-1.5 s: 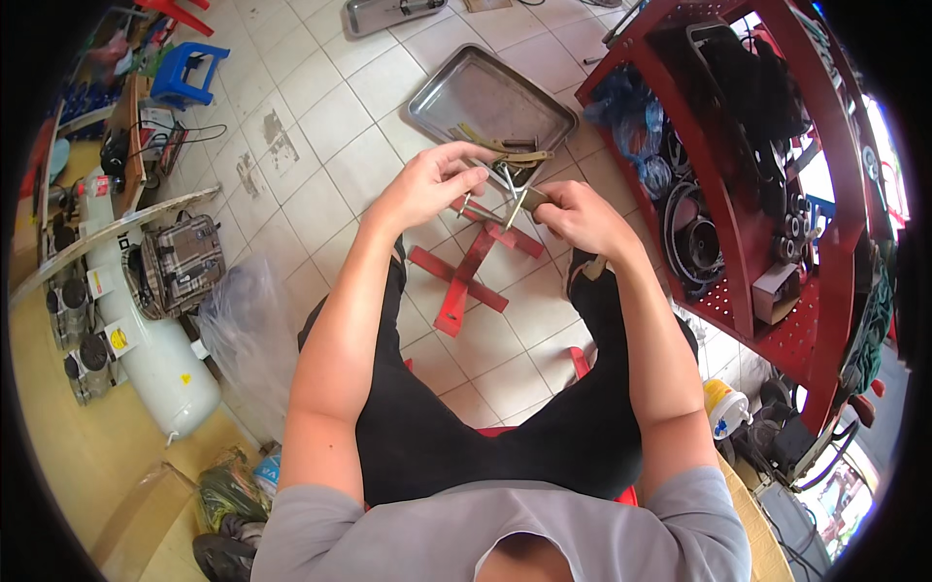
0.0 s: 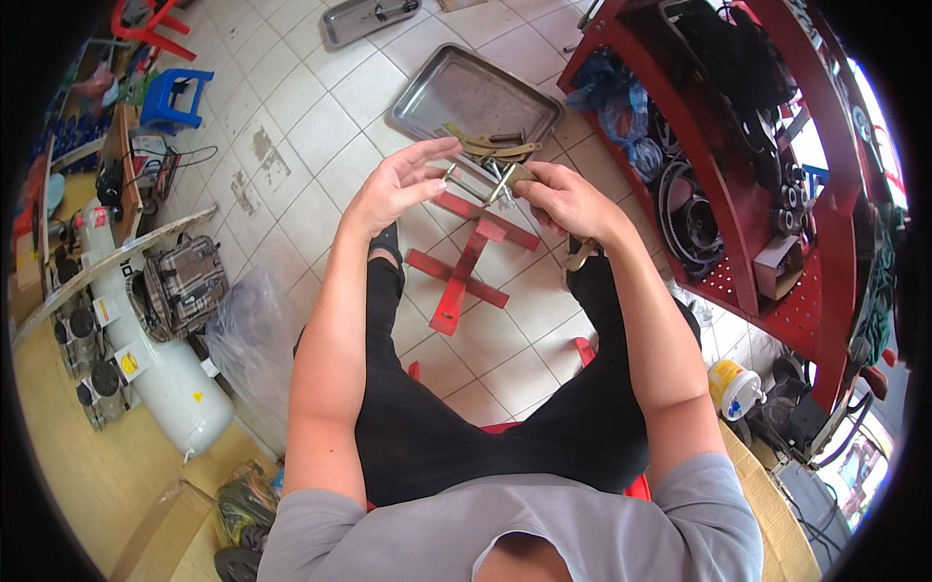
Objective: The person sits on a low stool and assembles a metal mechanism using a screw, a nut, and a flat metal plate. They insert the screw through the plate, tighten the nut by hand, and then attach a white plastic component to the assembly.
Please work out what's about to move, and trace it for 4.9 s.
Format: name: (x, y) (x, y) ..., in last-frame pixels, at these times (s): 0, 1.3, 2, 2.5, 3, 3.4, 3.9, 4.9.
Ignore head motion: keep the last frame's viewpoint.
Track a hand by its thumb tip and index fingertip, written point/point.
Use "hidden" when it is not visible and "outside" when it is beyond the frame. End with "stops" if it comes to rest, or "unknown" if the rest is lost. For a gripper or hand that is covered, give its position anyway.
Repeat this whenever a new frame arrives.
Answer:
brass U-shaped bracket plate: (520, 179) (525, 173) (528, 157) (510, 164) (510, 163) (511, 163) (526, 154) (507, 197)
long screw with T-handle: (463, 180) (469, 172) (469, 156) (450, 160) (447, 157) (459, 145) (472, 138) (455, 162)
left hand: (445, 167)/(455, 144) (444, 167)/(458, 153) (412, 124)/(447, 119) (351, 132)/(445, 112) (337, 131)/(451, 114) (351, 125)/(450, 118) (403, 117)/(459, 124) (443, 144)/(445, 155)
right hand: (517, 187)/(520, 196) (522, 183)/(523, 183) (527, 166)/(530, 167) (509, 175)/(513, 171) (507, 176)/(511, 170) (516, 166)/(518, 160) (519, 163)/(523, 158) (523, 206)/(520, 185)

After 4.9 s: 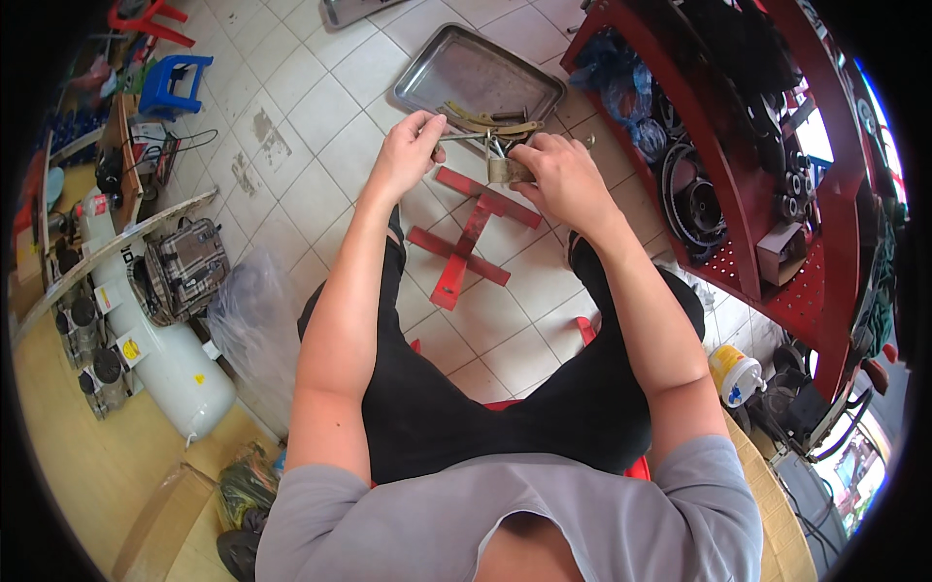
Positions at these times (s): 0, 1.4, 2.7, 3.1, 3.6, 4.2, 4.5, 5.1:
red metal stand: (469, 236) (469, 236) (469, 236) (469, 240) (462, 287) (484, 273) (480, 251) (464, 238)
brass U-shaped bracket plate: (508, 170) (585, 136) (498, 127) stops
long screw with T-handle: (456, 137) (425, 130) hidden hidden hidden hidden hidden hidden
left hand: (443, 119)/(445, 130) (416, 130)/(425, 131) (422, 228)/(426, 222) (469, 277)/(445, 268) (398, 248)/(394, 238) (457, 249)/(442, 230) (444, 251)/(428, 229) (441, 248)/(425, 237)
right hand: (524, 181)/(521, 159) (583, 117)/(579, 122) (504, 192)/(488, 173) (493, 216)/(486, 194) (507, 238)/(510, 222) (535, 233)/(534, 233) (513, 243)/(517, 237) (496, 234)/(502, 217)

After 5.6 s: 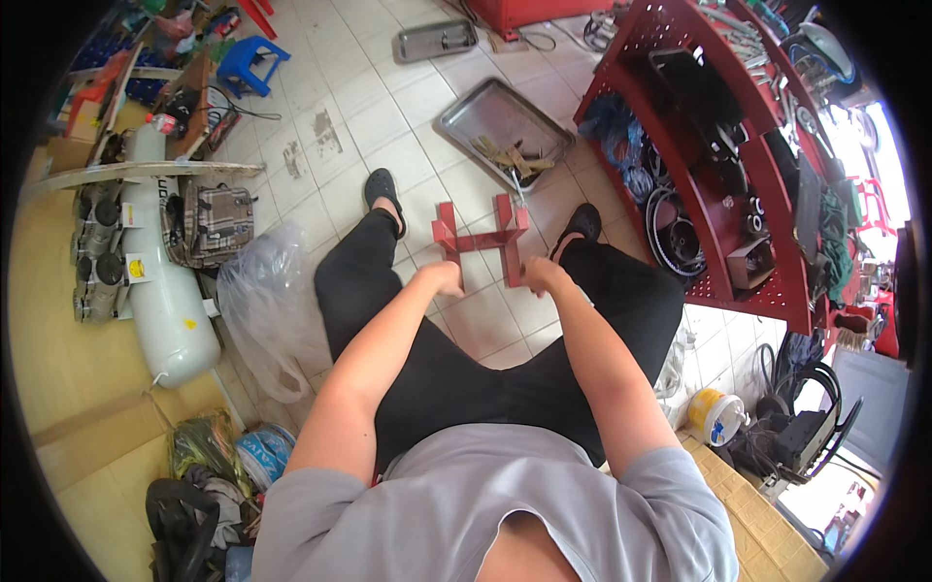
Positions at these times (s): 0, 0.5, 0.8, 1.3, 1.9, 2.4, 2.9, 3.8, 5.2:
brass U-shaped bracket plate: (518, 162) (518, 162) (518, 162) (518, 162) (518, 162) (518, 162) (532, 169) (502, 130) (518, 110)
left hand: (454, 299)/(453, 287) (449, 306)/(437, 297) (314, 396)/(300, 395) (467, 400)/(463, 388) (417, 184)/(420, 182) (482, 158)/(480, 175) (493, 208)/(484, 200) (449, 113)/(460, 115) (510, 116)/(516, 104)
right hand: (520, 285)/(530, 284) (558, 313)/(564, 309) (666, 418)/(671, 415) (552, 327)/(551, 320) (586, 211)/(589, 216) (531, 172)/(533, 171) (533, 182)/(545, 181) (535, 115)/(499, 141) (532, 153)/(556, 110)

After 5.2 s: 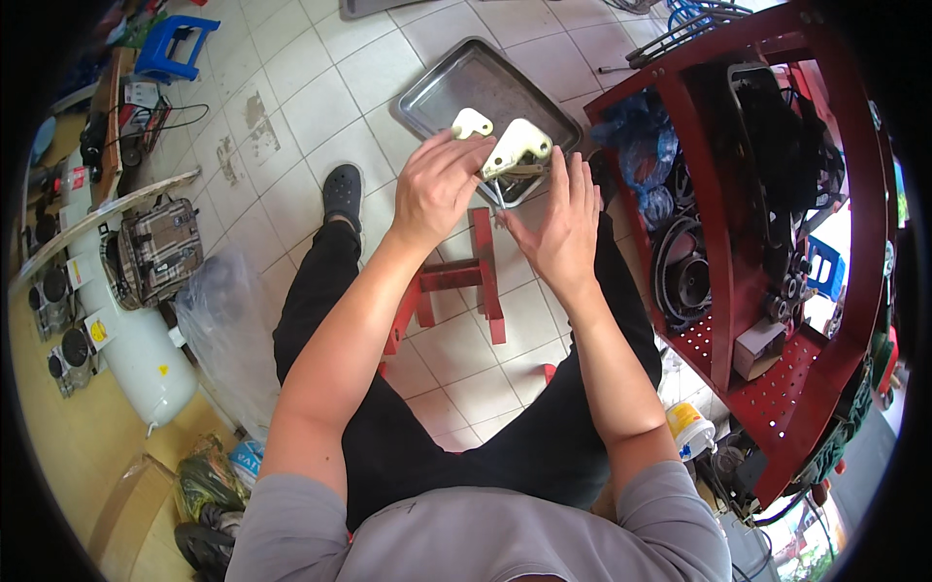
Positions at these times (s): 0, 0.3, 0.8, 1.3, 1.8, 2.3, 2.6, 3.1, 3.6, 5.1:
brass U-shaped bracket plate: (495, 145) (444, 168) (358, 185) (363, 217) (382, 210) (357, 218) (365, 203) (376, 262) (388, 234) (395, 244)
screw with brass clamp head: hidden hidden hidden hidden hidden (487, 157) (504, 146) (504, 279) (461, 260) (457, 267)
left hand: (480, 166)/(491, 148) (432, 135)/(453, 137) (327, 154)/(361, 153) (335, 203)/(361, 197) (376, 181)/(396, 188) (348, 189)/(377, 204) (363, 171)/(379, 197) (425, 312)/(370, 291) (421, 264)/(389, 243) (427, 273)/(378, 266)
right hand: (514, 212)/(561, 149) (523, 196)/(556, 162) (477, 297)/(479, 319) (543, 265)/(537, 245) (508, 184)/(505, 181) (491, 172)/(490, 171) (494, 143)/(501, 127) (484, 286)/(491, 245) (456, 262)/(457, 231) (460, 273)/(487, 251)

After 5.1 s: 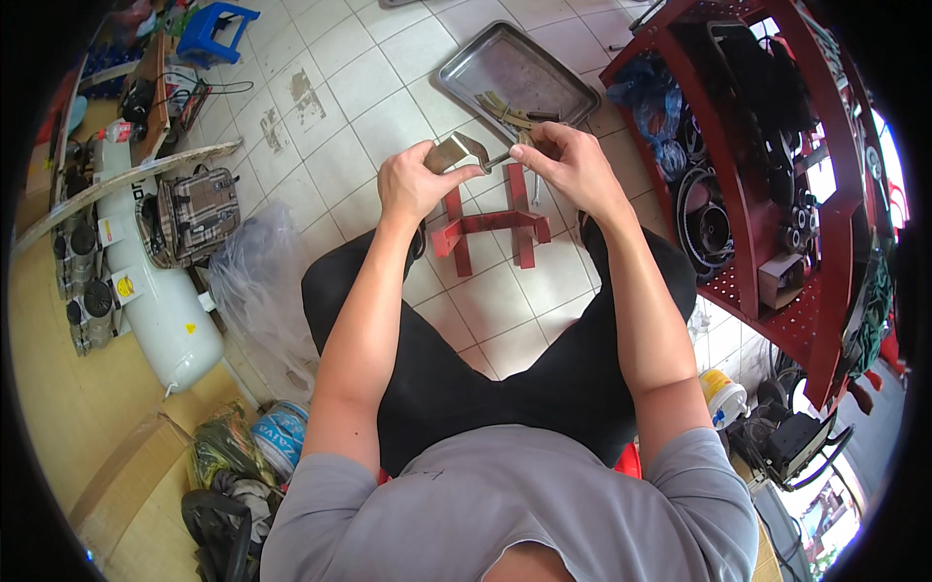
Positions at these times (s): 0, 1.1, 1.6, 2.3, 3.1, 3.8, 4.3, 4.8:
brass U-shaped bracket plate: (451, 154) (459, 158) (456, 159) (457, 159) (456, 157) (440, 145) (501, 155) (554, 200)
screw with brass clamp head: (511, 153) (522, 156) (517, 159) (530, 158) (522, 155) (484, 127) (515, 122) (459, 144)
left hand: (482, 171)/(437, 170) (489, 173)/(442, 174) (482, 174)/(436, 174) (478, 175)/(440, 170) (484, 177)/(445, 170) (466, 150)/(441, 169) (475, 118)/(524, 172) (426, 116)/(462, 124)
right hand: (516, 148)/(533, 146) (528, 128)/(530, 135) (521, 142)/(543, 158) (550, 120)/(539, 139) (524, 151)/(532, 143) (533, 130)/(539, 149) (520, 129)/(515, 118) (502, 149)/(495, 167)

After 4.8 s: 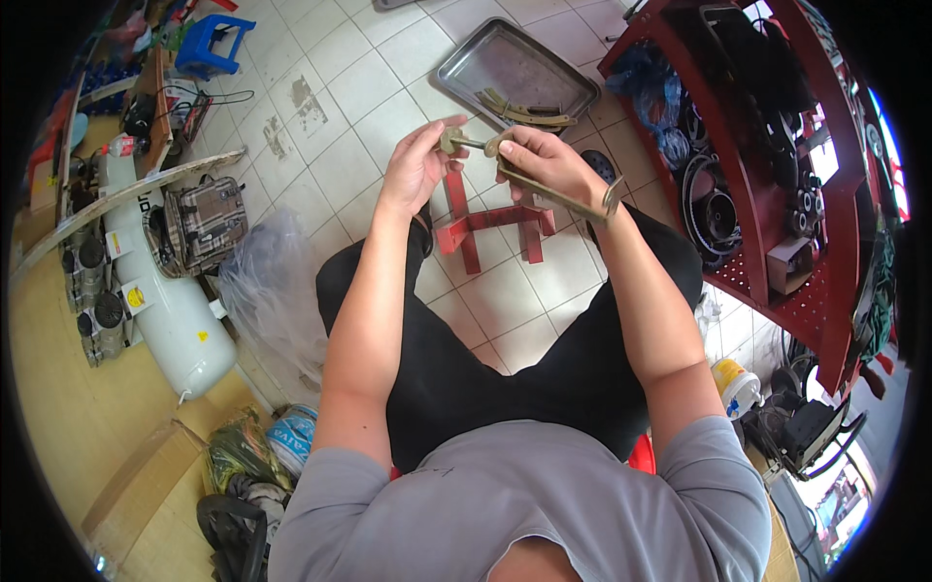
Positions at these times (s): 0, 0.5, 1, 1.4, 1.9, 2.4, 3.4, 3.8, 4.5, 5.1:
brass U-shaped bracket plate: (556, 192) (562, 192) (559, 195) (559, 195) (559, 196) (554, 195) (549, 197) (548, 195) (542, 189) (545, 176)
screw with brass clamp head: (459, 141) (466, 141) (467, 147) (468, 148) (469, 146) (470, 152) (472, 150) (473, 146) (481, 132) (493, 106)
left hand: (424, 115)/(461, 121) (433, 117)/(472, 126) (446, 127)/(474, 143) (448, 132)/(475, 144) (433, 119)/(470, 135) (451, 129)/(477, 145) (452, 131)/(477, 145) (452, 132)/(470, 140) (459, 139)/(466, 132) (337, 139)/(369, 170)
right hand: (501, 144)/(495, 162) (507, 143)/(506, 164) (504, 148)/(503, 169) (504, 151)/(507, 172) (504, 151)/(505, 167) (503, 155)/(503, 171) (504, 155)/(508, 166) (504, 152)/(511, 167) (508, 143)/(515, 152) (520, 125)/(520, 138)

